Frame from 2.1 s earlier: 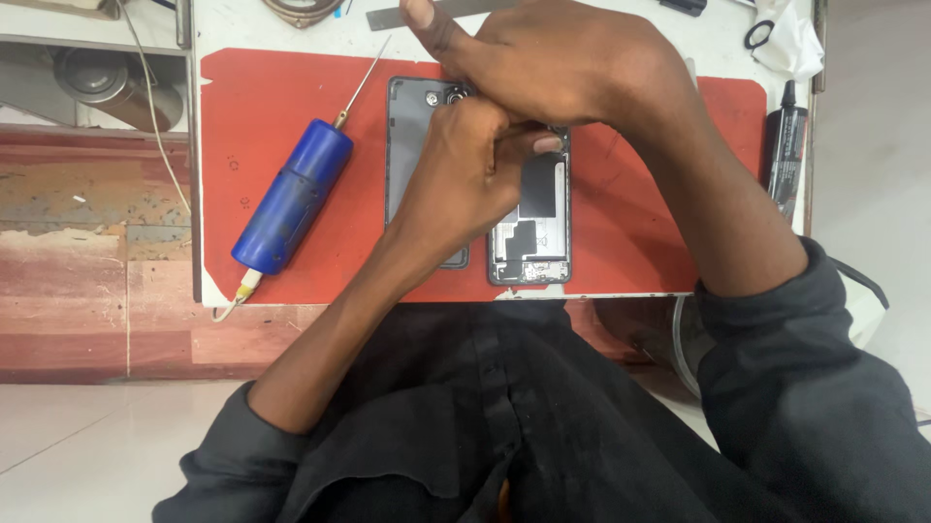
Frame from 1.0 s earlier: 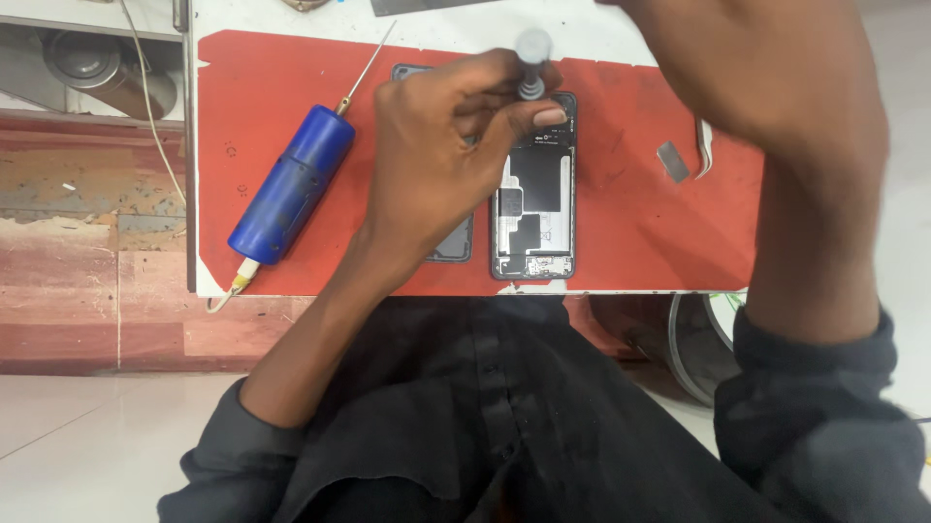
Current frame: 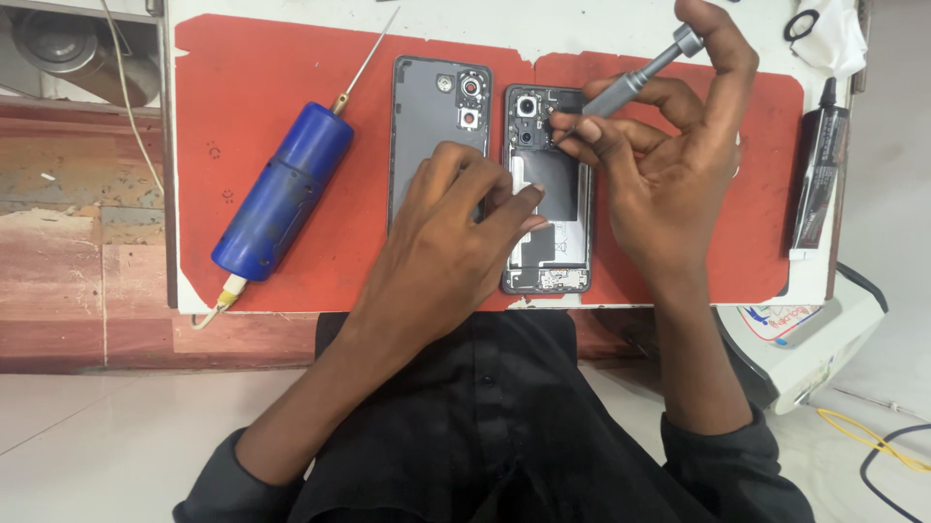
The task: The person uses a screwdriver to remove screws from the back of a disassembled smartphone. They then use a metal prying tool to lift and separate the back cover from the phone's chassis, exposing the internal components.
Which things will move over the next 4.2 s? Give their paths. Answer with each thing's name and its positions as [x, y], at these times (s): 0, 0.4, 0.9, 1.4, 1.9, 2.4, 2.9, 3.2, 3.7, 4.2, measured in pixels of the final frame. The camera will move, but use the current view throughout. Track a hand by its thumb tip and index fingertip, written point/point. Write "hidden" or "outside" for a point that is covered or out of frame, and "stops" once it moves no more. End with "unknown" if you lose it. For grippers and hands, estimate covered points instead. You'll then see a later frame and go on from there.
grey metal precision screwdriver: [628, 87] [611, 91] [596, 106] [602, 108] [603, 107] [626, 93] [630, 93] [619, 99] [591, 87] [576, 91]
left hand: [539, 229]/[538, 193] [531, 228]/[527, 195] [523, 223]/[519, 191] [515, 222]/[520, 190] [522, 209]/[512, 182] [526, 185]/[511, 144] [534, 189]/[524, 153] [533, 179]/[522, 145] [470, 178]/[448, 173] [463, 177]/[441, 168]
right hand: [590, 112]/[698, 14] [574, 111]/[657, 34] [602, 110]/[629, 53] [626, 100]/[650, 39] [632, 103]/[656, 39] [606, 107]/[704, 22] [611, 102]/[704, 9] [603, 112]/[697, 11] [567, 102]/[662, 10] [556, 102]/[631, 15]

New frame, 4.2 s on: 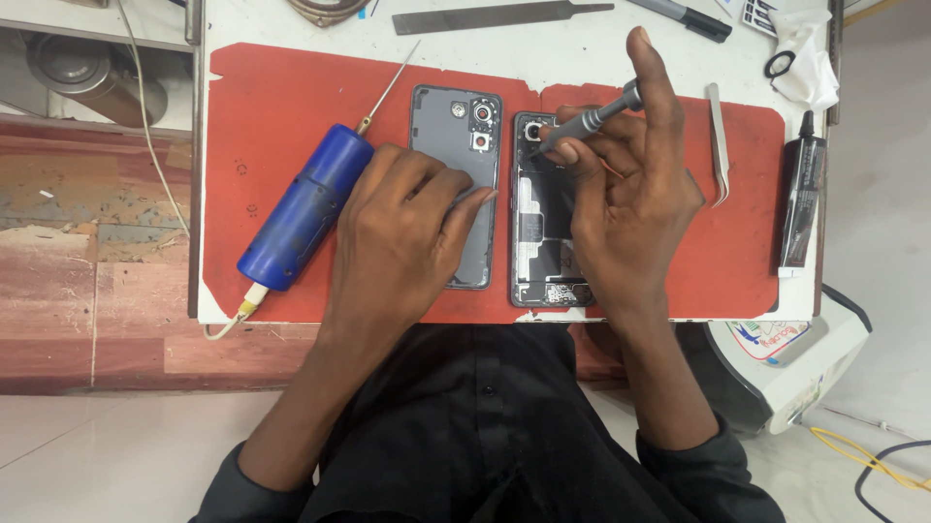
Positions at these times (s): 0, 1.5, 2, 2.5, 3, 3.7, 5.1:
grey metal precision screwdriver: [591, 121] [565, 126] [556, 138] [576, 139] [573, 130] [570, 130] [579, 128]
left hand: [483, 195]/[462, 187] [588, 140]/[595, 10] [574, 121]/[585, 94] [552, 137]/[557, 80] [554, 138]/[552, 93] [491, 131]/[490, 100] [525, 188]/[519, 150]
right hand: [570, 130]/[642, 56] [569, 140]/[584, 77] [581, 142]/[572, 81] [558, 144]/[573, 97] [582, 130]/[579, 80] [589, 139]/[588, 70] [588, 133]/[629, 57]

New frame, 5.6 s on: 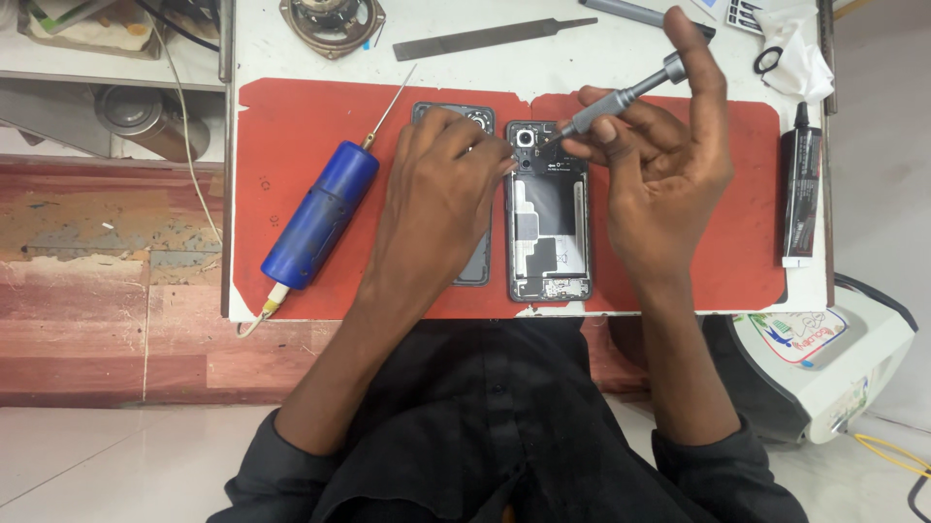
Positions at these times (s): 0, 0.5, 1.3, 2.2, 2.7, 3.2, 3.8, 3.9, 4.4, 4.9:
grey metal precision screwdriver: [615, 102] [585, 115] [652, 97] [631, 108] [633, 86] [633, 113] [627, 121] [627, 118] stops
left hand: [512, 169]/[506, 156] [513, 174]/[507, 152] [468, 190]/[456, 182] [627, 132]/outside [646, 100]/[620, 75] [644, 119]/[621, 104] [593, 69]/[610, 58] [593, 76]/[606, 69] [587, 81]/[603, 70] [587, 70]/[596, 63]
right hand: [600, 111]/[672, 31] [583, 127]/[643, 47] [632, 103]/[711, 31] [612, 109]/[638, 64] [617, 115]/[638, 62] [648, 133]/[643, 77] [643, 111]/[644, 78] [627, 115]/[642, 75] [624, 117]/[642, 66] [620, 110]/[639, 61]

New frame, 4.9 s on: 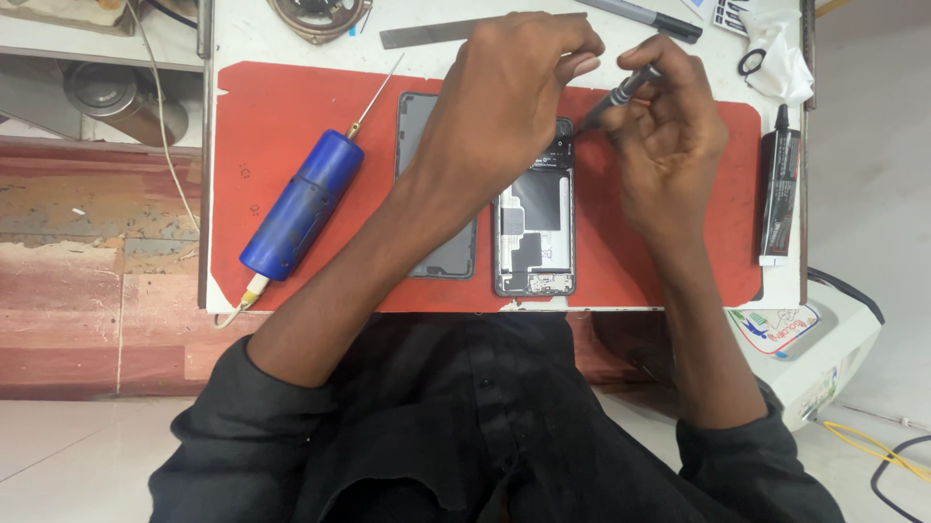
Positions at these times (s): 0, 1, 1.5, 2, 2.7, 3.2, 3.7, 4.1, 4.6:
grey metal precision screwdriver: [615, 99] [615, 103] [615, 111] [616, 112] [657, 97] [641, 98] stops
left hand: [581, 53]/[590, 46] [572, 70]/[556, 74] [558, 43]/[547, 27] [563, 45]/[546, 46] [570, 139]/[551, 111] [549, 136]/[549, 119] [544, 135]/[546, 124] [546, 127]/[553, 123] [547, 128]/[542, 129]
right hand: [613, 96]/[632, 46] [634, 108]/[645, 41] [643, 118]/[658, 45] [640, 113]/[659, 51] [643, 100]/[729, 38] [634, 102]/[702, 32] stops

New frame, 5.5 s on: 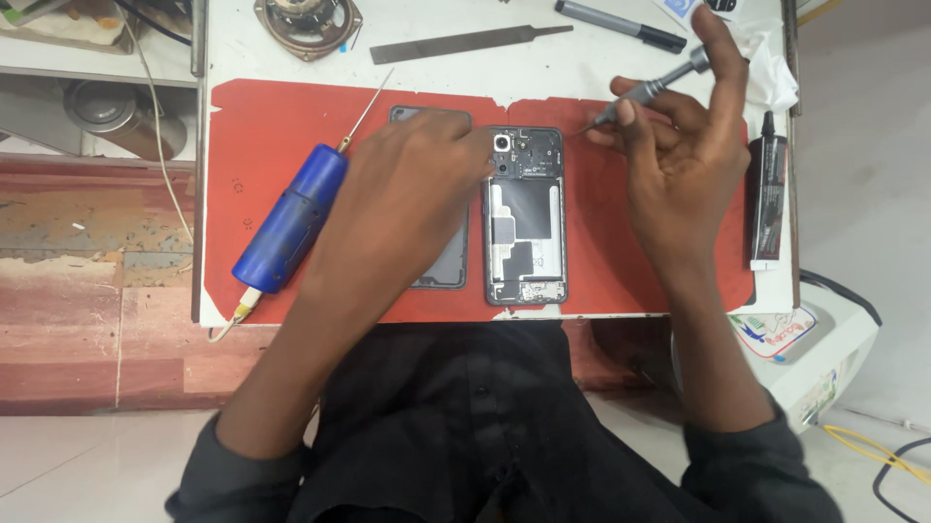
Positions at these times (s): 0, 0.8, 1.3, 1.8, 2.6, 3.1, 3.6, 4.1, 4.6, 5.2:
grey metal precision screwdriver: [643, 92] [611, 97] [611, 88] [612, 79] [592, 97] [596, 96] [597, 89] [602, 93] stops
left hand: [456, 171]/[460, 168] [472, 184]/[458, 178] [615, 97]/[658, 49] [606, 87]/[634, 43] [518, 155]/[520, 144] [512, 166]/[509, 154] [526, 208]/[529, 111] [528, 205]/[530, 114] [524, 207]/[534, 121] [534, 184]/[540, 132]
right hand: [625, 93]/[711, 18] [579, 103]/[618, 51] [601, 95]/[604, 65] [610, 106]/[607, 48] [612, 102]/[613, 34] [652, 89]/[624, 26] [610, 97]/[618, 19] [641, 87]/[630, 21] [633, 98]/[627, 21] [647, 94]/[634, 29]

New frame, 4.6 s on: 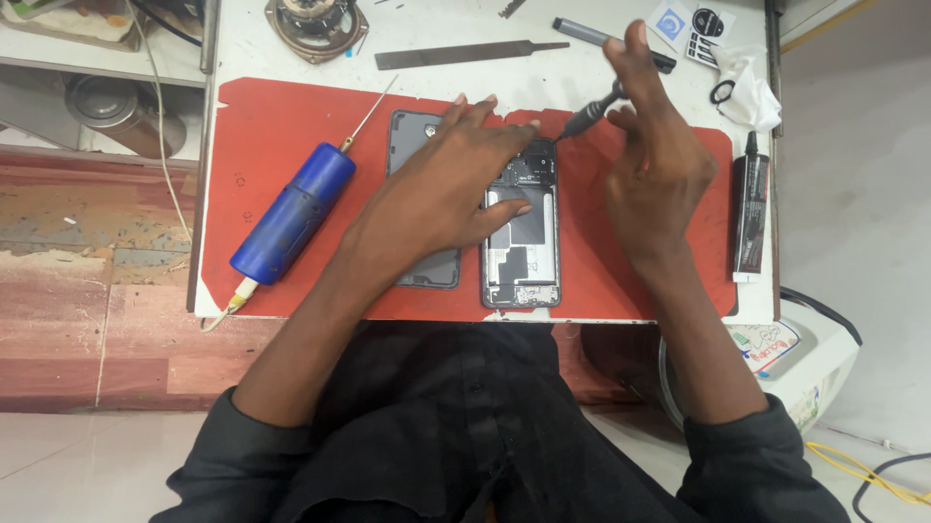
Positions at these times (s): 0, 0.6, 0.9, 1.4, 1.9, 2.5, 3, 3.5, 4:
grey metal precision screwdriver: [592, 112] [595, 114] [602, 112] [610, 103] [592, 82] [571, 101] [567, 99] [570, 104] [561, 113]
left hand: [521, 214]/[531, 134] [531, 192]/[538, 144] [539, 158]/[527, 135] [539, 160]/[531, 147] [445, 218]/[426, 209] [446, 201]/[438, 193] [564, 113]/[596, 11] [587, 117]/[587, 70] [527, 86]/[554, 48]
right hand: [623, 116]/[619, 45] [636, 112]/[625, 53] [643, 116]/[636, 46] [609, 114]/[678, 31] [585, 99]/[629, 7] [560, 114]/[579, 43] [558, 123]/[573, 59] [587, 129]/[579, 60] [578, 124]/[557, 67]

